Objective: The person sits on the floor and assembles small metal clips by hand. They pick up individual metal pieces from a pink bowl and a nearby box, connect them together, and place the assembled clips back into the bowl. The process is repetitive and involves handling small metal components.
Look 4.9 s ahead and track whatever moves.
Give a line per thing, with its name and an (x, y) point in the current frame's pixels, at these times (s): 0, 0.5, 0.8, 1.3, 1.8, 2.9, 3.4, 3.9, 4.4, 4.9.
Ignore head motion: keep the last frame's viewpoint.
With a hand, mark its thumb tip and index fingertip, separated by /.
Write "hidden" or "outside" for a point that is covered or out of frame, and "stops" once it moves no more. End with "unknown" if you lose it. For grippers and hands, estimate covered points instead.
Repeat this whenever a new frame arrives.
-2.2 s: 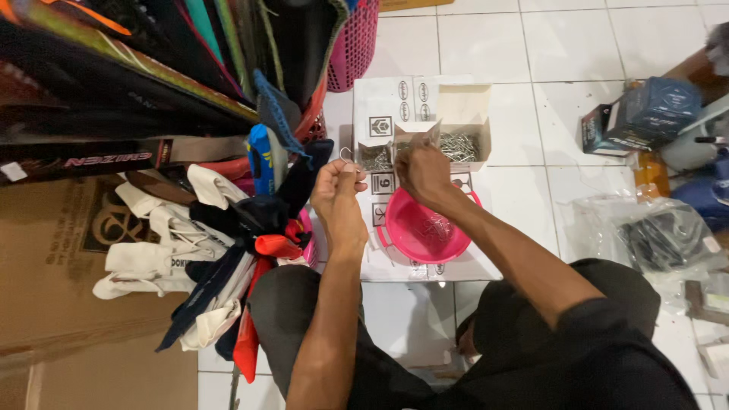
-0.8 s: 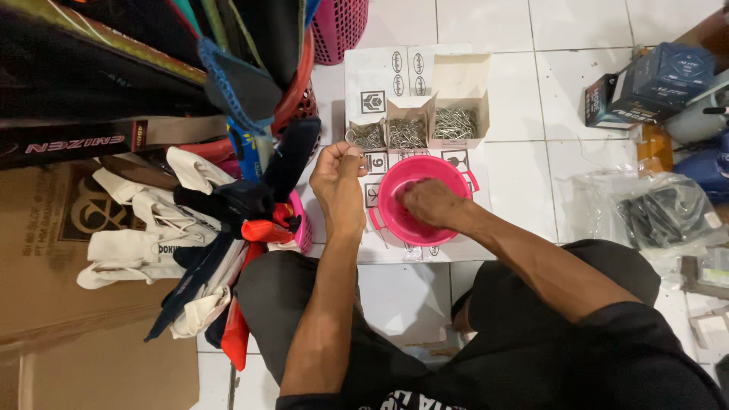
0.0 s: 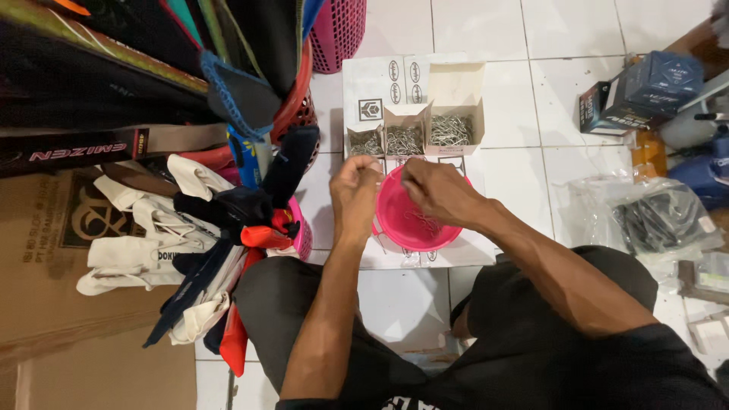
small silver metal hook: (377, 169) (396, 168) (383, 169) (394, 165) (328, 143) (347, 145) (370, 156) (410, 182) (403, 173) (401, 167)
small silver metal hook: hidden hidden hidden hidden hidden hidden (405, 200) (418, 189) (415, 192) (407, 171)
left hand: (376, 168)/(379, 164) (392, 170)/(393, 166) (378, 172)/(382, 168) (390, 171)/(393, 168) (334, 156)/(333, 153) (351, 159)/(352, 157) (371, 166)/(370, 162) (409, 185)/(412, 180) (395, 170)/(396, 166) (399, 174)/(400, 171)
right hand: (406, 186)/(408, 184) (408, 177)/(407, 177) (410, 193)/(408, 179) (405, 176)/(401, 176) (388, 147)/(395, 148) (420, 214)/(427, 216) (417, 212)/(416, 210) (423, 192)/(423, 200) (413, 194)/(413, 196) (405, 176)/(402, 172)

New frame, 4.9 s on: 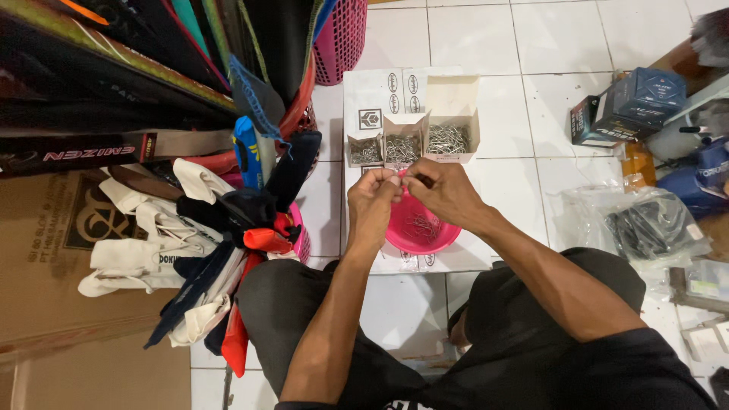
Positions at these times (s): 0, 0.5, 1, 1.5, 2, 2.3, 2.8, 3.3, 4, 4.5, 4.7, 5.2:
small silver metal hook: (399, 173) (329, 149) (329, 147) (338, 150) (384, 179) (404, 186) (400, 176) (398, 178) (315, 150) (338, 152) (343, 152) (367, 164)
small silver metal hook: hidden hidden hidden hidden (405, 198) (412, 192) (413, 193) (404, 181) hidden hidden hidden hidden
left hand: (397, 180)/(398, 177) (334, 162)/(334, 158) (338, 160)/(337, 157) (344, 164)/(344, 160) (387, 178)/(389, 177) (400, 187)/(402, 182) (391, 177)/(394, 172) (397, 181)/(397, 177) (325, 165)/(323, 160) (345, 165)/(343, 161) (348, 166)/(347, 162) (370, 173)/(369, 168)
right hand: (403, 182)/(400, 178) (384, 159)/(389, 164) (383, 168)/(392, 169) (413, 222)/(416, 222) (415, 202)/(409, 201) (416, 201)/(410, 200) (413, 187)/(414, 193) (406, 188)/(406, 187) (381, 155)/(387, 157) (416, 218)/(422, 219) (409, 217)/(414, 221) (431, 211)/(414, 211)

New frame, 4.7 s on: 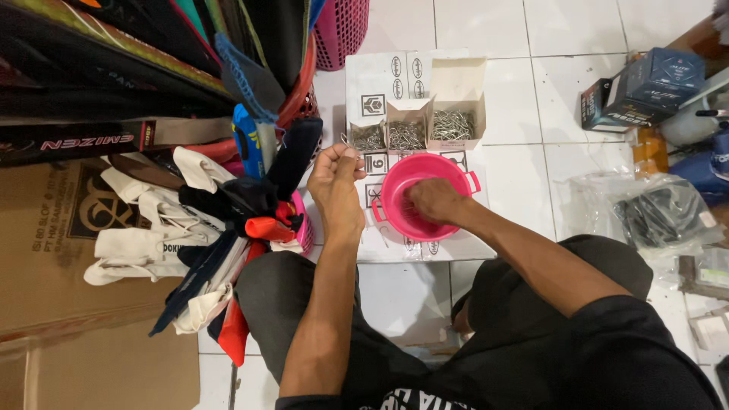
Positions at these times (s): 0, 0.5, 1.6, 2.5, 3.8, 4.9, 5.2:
small silver metal hook: (345, 139) (370, 151) (414, 170) (385, 163) (365, 149) (419, 175) (419, 174)
small silver metal hook: hidden (419, 189) (426, 175) (432, 145) hidden hidden hidden
left hand: (351, 153)/(350, 150) (373, 160)/(372, 156) (403, 170)/(406, 166) (382, 163)/(382, 159) (374, 161)/(375, 158) (411, 175)/(414, 170) (408, 174)/(412, 170)
right hand: (414, 205)/(419, 209) (437, 199)/(419, 200) (427, 179)/(428, 180) (435, 150)/(432, 147) (414, 200)/(419, 204) (439, 173)/(432, 184) (434, 179)/(432, 188)

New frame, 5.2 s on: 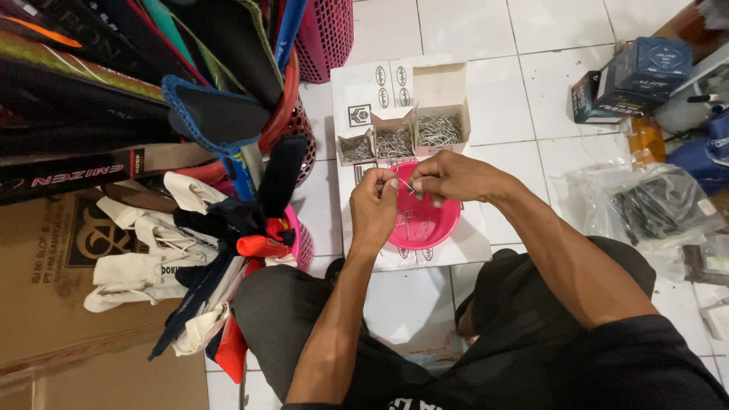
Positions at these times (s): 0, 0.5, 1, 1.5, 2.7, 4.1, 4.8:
right hand: (417, 186)/(416, 195) (406, 199)/(401, 191) (408, 206)/(404, 199) (415, 196)/(411, 200) (420, 190)/(425, 198) (407, 209)/(413, 213) (407, 189)/(406, 194)

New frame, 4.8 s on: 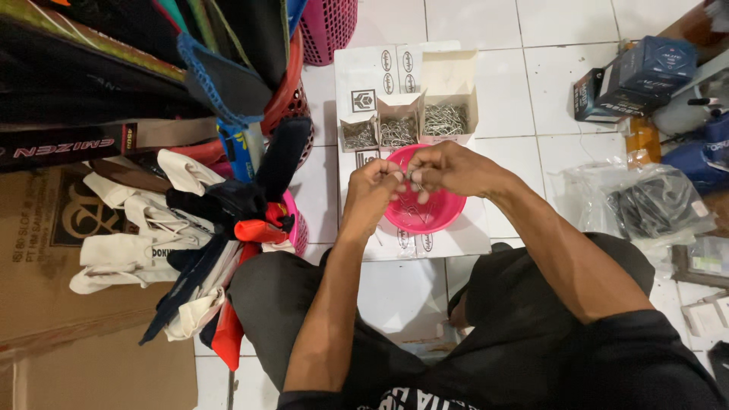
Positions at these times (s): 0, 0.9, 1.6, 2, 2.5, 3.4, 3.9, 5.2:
small silver metal hook: (402, 177) (330, 140) (368, 153) (379, 162) (387, 170) (393, 159) (389, 153) (310, 132)
small silver metal hook: (411, 180) (383, 124) hidden hidden hidden hidden hidden hidden
small silver metal hook: hidden hidden hidden hidden (407, 177) (399, 161) (395, 163) hidden
left hand: (399, 176)/(402, 171) (322, 150)/(320, 144) (365, 157)/(368, 153) (373, 163)/(379, 159) (382, 169)/(387, 165) (392, 165)/(394, 162) (391, 161)/(392, 158) (319, 145)/(316, 140)
right hand: (413, 179)/(411, 184) (383, 145)/(389, 141) (411, 202)/(410, 203) (405, 199)/(406, 202) (406, 178)/(405, 176) (402, 156)/(400, 154) (399, 168)/(396, 166) (409, 187)/(408, 190)

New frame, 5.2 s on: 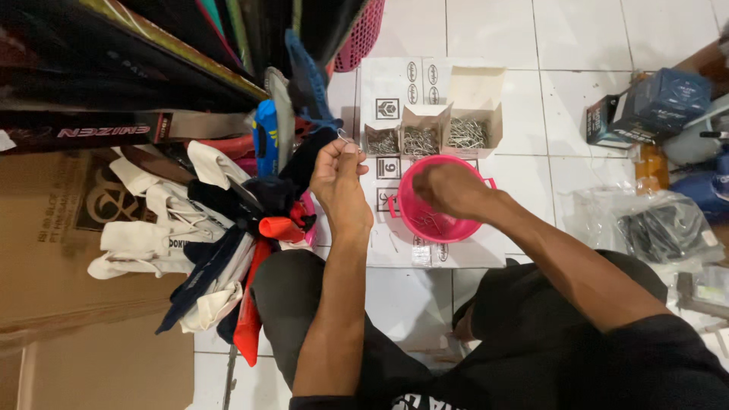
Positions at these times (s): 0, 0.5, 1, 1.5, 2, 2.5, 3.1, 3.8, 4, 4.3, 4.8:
small silver metal hook: (344, 136) (352, 136) (412, 172) (438, 192) (429, 169) (417, 168) (399, 161) (421, 183) stops
small silver metal hook: hidden hidden (443, 217) (445, 188) (438, 186) (438, 172) hidden hidden hidden hidden hidden
left hand: (352, 149)/(350, 144) (359, 150)/(358, 146) (410, 175)/(414, 168) (436, 190)/(438, 185) (424, 178)/(427, 175) (415, 173)/(420, 170) (398, 168)/(402, 165) (419, 194)/(426, 188) stops
right hand: (429, 197)/(427, 200) (424, 219)/(427, 223) (449, 207)/(437, 206) (449, 184)/(444, 177) (445, 188)/(442, 186) (440, 176)/(440, 178) (430, 147)/(436, 156) (424, 216)/(428, 221) (420, 220)/(431, 223) (430, 212)/(438, 219) (434, 220)/(444, 225)

